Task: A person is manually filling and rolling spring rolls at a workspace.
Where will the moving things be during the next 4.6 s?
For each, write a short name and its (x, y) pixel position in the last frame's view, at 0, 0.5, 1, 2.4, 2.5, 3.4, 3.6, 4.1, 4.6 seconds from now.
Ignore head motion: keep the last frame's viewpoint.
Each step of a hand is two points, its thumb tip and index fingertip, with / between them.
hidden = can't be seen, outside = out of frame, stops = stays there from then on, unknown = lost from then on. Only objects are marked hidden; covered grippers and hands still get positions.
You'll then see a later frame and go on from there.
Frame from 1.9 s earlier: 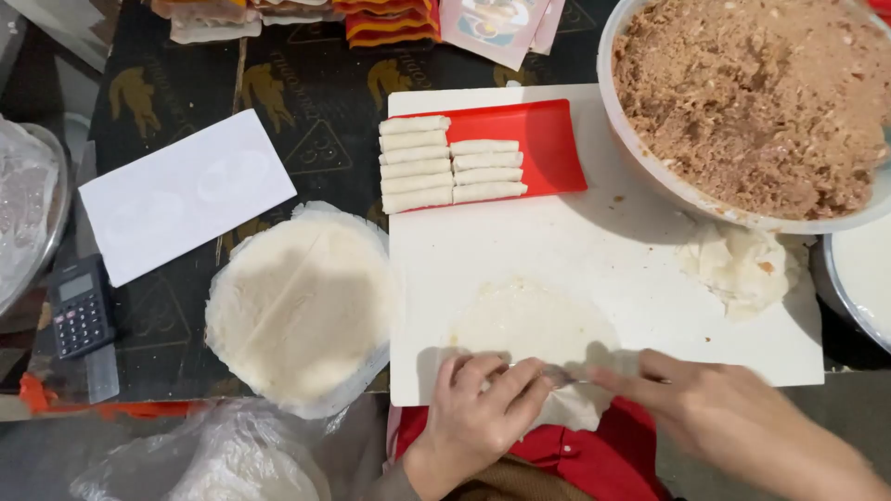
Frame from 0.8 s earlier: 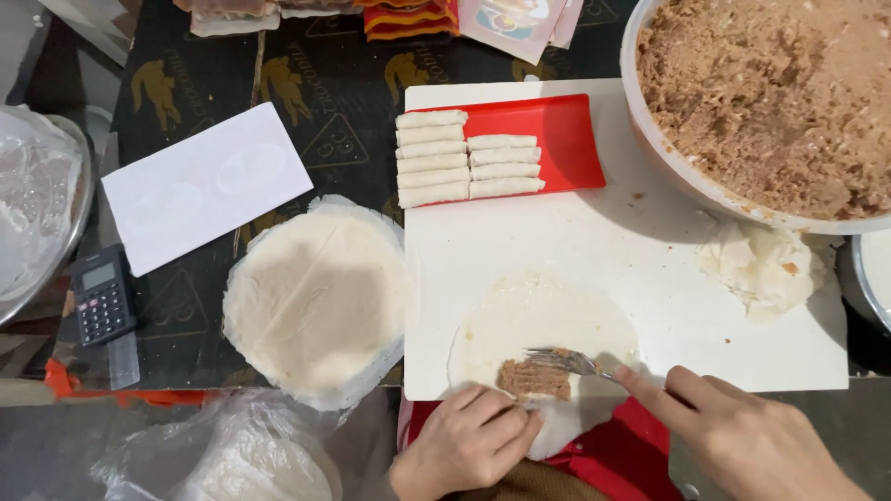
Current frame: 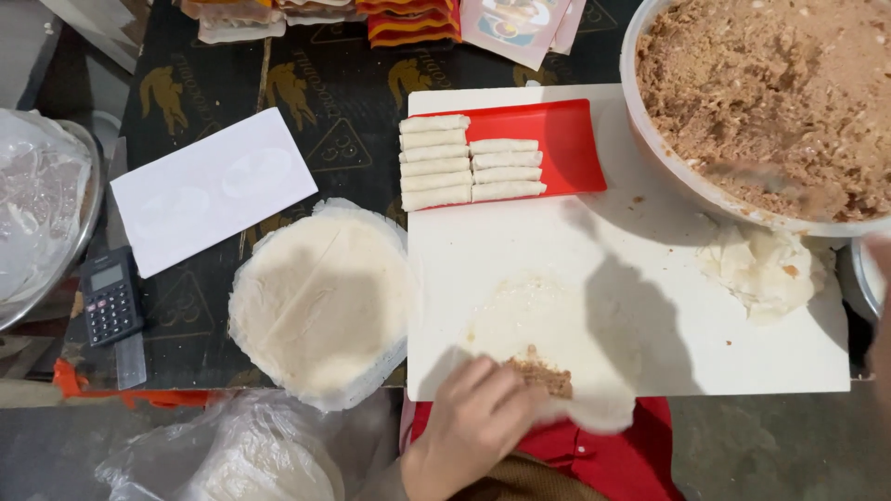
metal fork: (800, 195) (809, 213) stops
spring roll wrapper: (548, 348) (544, 322) (536, 328) (533, 315) (533, 312) (538, 292) (533, 274) (507, 213) (497, 132)
left hand: (566, 418)/(539, 393) (553, 369)/(540, 325) (499, 393)/(479, 337) (543, 346)/(517, 343) (534, 324)/(504, 331) (500, 304)/(514, 296) (500, 281)/(510, 265) (481, 244)/(473, 211) (441, 235)/(419, 182)
right hand: (865, 276)/(866, 244) (547, 372)/(550, 320) (548, 378)/(523, 341) (565, 359)/(549, 337) (563, 347)/(548, 314) (579, 315)/(559, 292) (573, 287)/(552, 269) (558, 228)/(546, 217) (543, 130)/(512, 118)

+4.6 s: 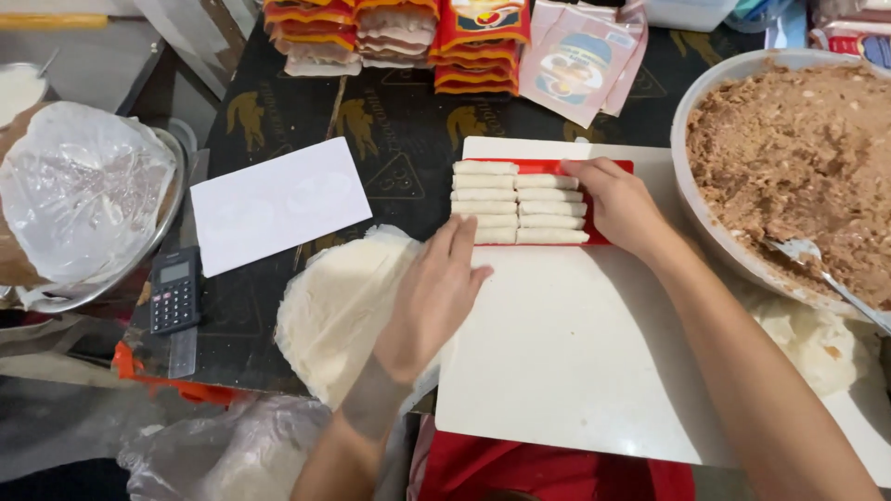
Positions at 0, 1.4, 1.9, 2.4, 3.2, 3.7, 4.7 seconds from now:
metal fork: (838, 287) (838, 287) (838, 287) (838, 287) (838, 287) (838, 287) (879, 267)
spring roll wrapper: hidden (630, 336) (595, 368) (575, 403) (577, 397) (575, 408) (580, 403)
left hand: (486, 271)/(471, 219) (588, 444)/(580, 407) (548, 457)/(551, 401) (573, 431)/(591, 442) (580, 432)/(576, 444) (574, 423)/(581, 443) (594, 426)/(591, 436)
right hand: (591, 183)/(562, 169) (682, 411)/(642, 378) unknown

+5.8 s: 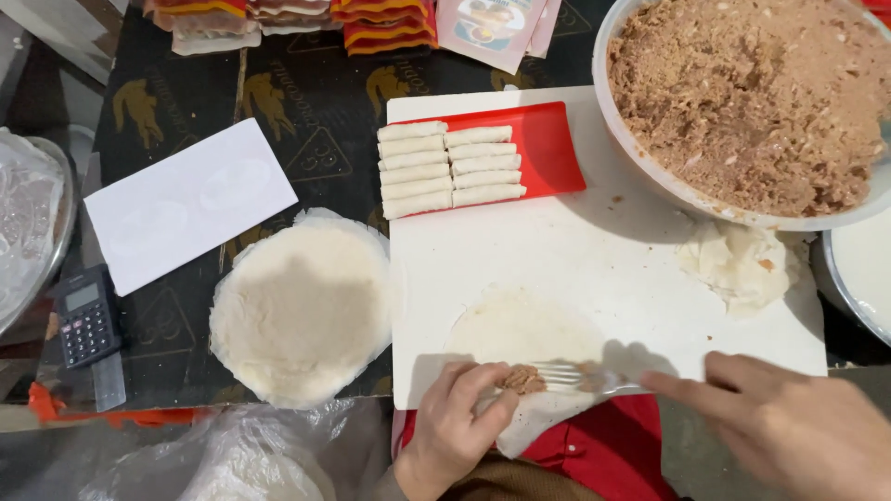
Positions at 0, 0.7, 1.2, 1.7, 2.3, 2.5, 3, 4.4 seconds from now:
metal fork: (615, 383) (637, 384) (776, 221) stops
spring roll wrapper: (526, 362) (527, 360) (546, 334) (521, 345) (536, 341) (542, 340) (523, 333) (524, 290)
left hand: (510, 387)/(511, 381) (512, 381)/(522, 380) (525, 321)/(508, 310) (514, 397)/(517, 386) (516, 394)/(517, 391) (521, 384)/(529, 390) (526, 389)/(526, 358) (523, 328)/(504, 272)
right hand: (714, 416)/(643, 375) (724, 397)/(658, 364) (642, 304)/(630, 293) (549, 398)/(545, 389) (541, 407)/(523, 381) (598, 393)/(584, 358) (553, 401)/(536, 369) (524, 349)/(535, 268)

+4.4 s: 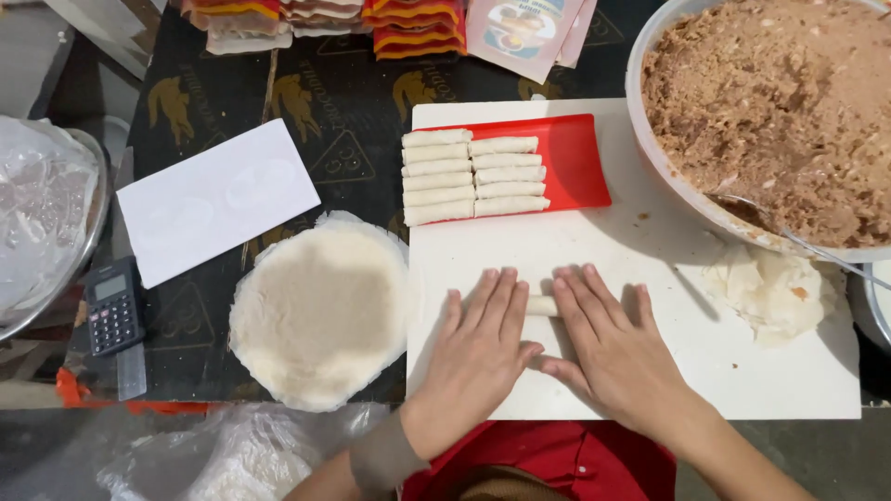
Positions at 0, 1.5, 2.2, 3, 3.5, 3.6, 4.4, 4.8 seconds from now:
red plastic tray: (515, 167) (535, 269) (557, 279) stops
spring roll wrapper: (504, 146) (533, 243) hidden hidden hidden hidden hidden hidden
spring roll wrapper: (542, 305) (536, 225) hidden hidden hidden hidden hidden hidden
batch of white spring rolls: (473, 175) (502, 267) (518, 280) stops
printed plastic pouch: (519, 29) (519, 29) (519, 29) (519, 29) (517, 5) (522, 1) (516, 17) (512, 24)
left hand: (540, 344)/(523, 285) (480, 318)/(436, 237) (523, 328)/(480, 215) (494, 122)/(484, 138) (510, 58)/(528, 38) (527, 57)/(539, 40) (506, 51)/(503, 38) (471, 9)/(465, 10)
right hand: (539, 364)/(555, 282) (571, 232)/(546, 221) (501, 324)/(494, 236) (487, 359)/(474, 261) (497, 347)/(481, 263) (490, 340)/(478, 255) (490, 344)/(478, 260) (490, 348)/(480, 259)

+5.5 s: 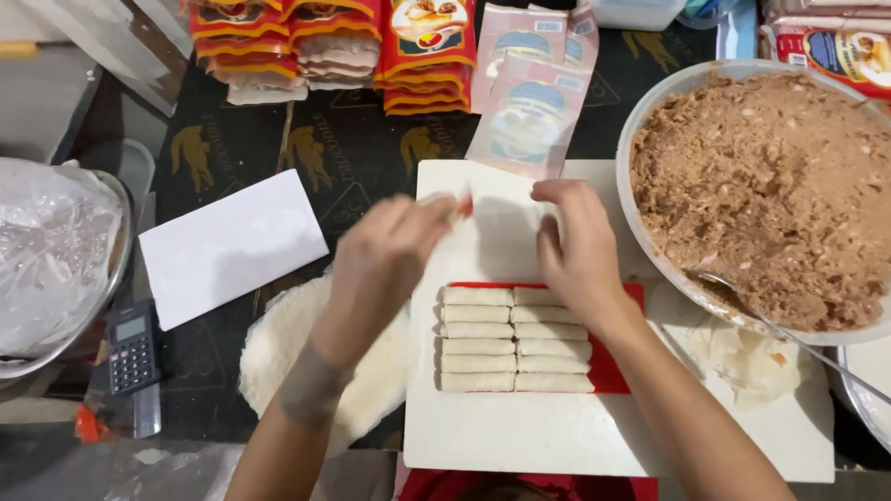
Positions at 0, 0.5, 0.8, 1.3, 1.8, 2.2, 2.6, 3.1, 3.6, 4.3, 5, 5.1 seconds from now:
red plastic tray: (546, 338) (546, 338) (546, 338) (592, 405) (657, 431) (617, 439) (595, 449) (568, 412) (515, 407) (485, 365) (536, 370) (561, 361)
batch of white spring rolls: (515, 340) (515, 340) (515, 340) (557, 391) (607, 409) (570, 417) (550, 432) (526, 388) (490, 389) (457, 336) (513, 347) (524, 333)
printed plastic pouch: (452, 212) (470, 454) (337, 441) (385, 384) (411, 369) (404, 387) (412, 378) (445, 356) (411, 345) (440, 317) (501, 357) (519, 336)
left hand: (451, 223)/(450, 211) (445, 434)/(430, 440) (284, 415)/(286, 412) (427, 428)/(417, 422) (473, 391)/(471, 390) (478, 394)/(480, 376) (481, 389)/(485, 374) (529, 437)/(529, 412) (389, 413)/(460, 326) (418, 415)/(487, 350) (514, 446)/(528, 455) (518, 469)/(524, 427)
right hand: (534, 230)/(526, 198) (504, 449)/(523, 452) (509, 425)/(485, 289) (543, 462)/(539, 337) (598, 486)/(620, 377) (558, 469)/(582, 387) (554, 483)/(566, 402) (543, 461)/(567, 357) (490, 468)/(519, 343) (544, 431)/(536, 392) (614, 414)/(574, 394) (600, 414)/(588, 398)

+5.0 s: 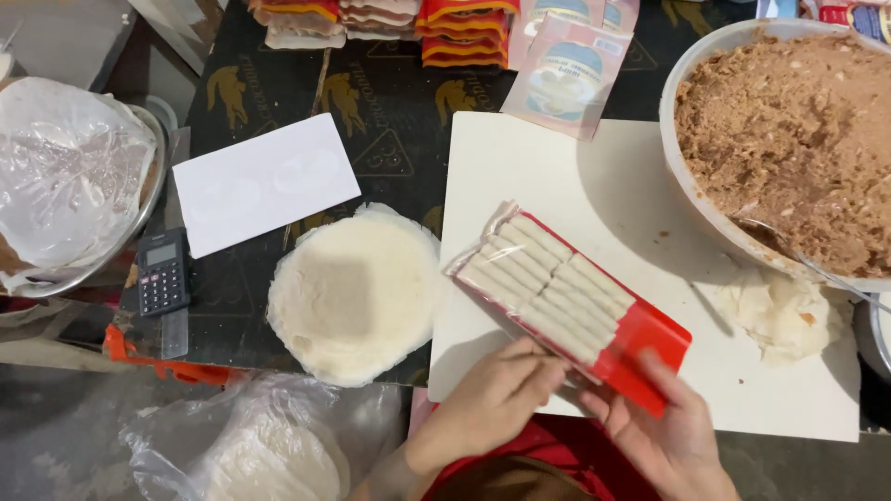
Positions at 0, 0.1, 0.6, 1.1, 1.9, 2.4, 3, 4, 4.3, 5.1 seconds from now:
red plastic tray: (571, 306) (595, 300) (648, 242) (601, 224) (617, 234) (572, 263) (542, 284) (519, 164) stops
spring roll wrapper: hidden hidden hidden hidden hidden hidden hidden (474, 335) (555, 324) (562, 329)
batch of white spring rolls: (546, 288) (556, 277) (606, 266) (553, 260) (569, 273) (480, 254) hidden hidden hidden hidden
printed plastic pouch: (540, 285) (553, 276) (590, 280) (556, 278) (569, 280) (481, 232) outside hidden hidden hidden
left hand: (553, 362)/(564, 378) (562, 373)/(568, 337) (578, 292)/(568, 264) (564, 285)/(535, 247) (585, 289)/(593, 256) (512, 162)/(519, 149) (449, 28)/(453, 21) (391, 344)/(426, 317) (501, 375)/(479, 313) (523, 376)/(506, 348)
right hand: (648, 349)/(607, 333) (632, 353)/(619, 340) (625, 287)/(663, 254) (578, 293)/(602, 244) (648, 244)/(698, 185) unknown

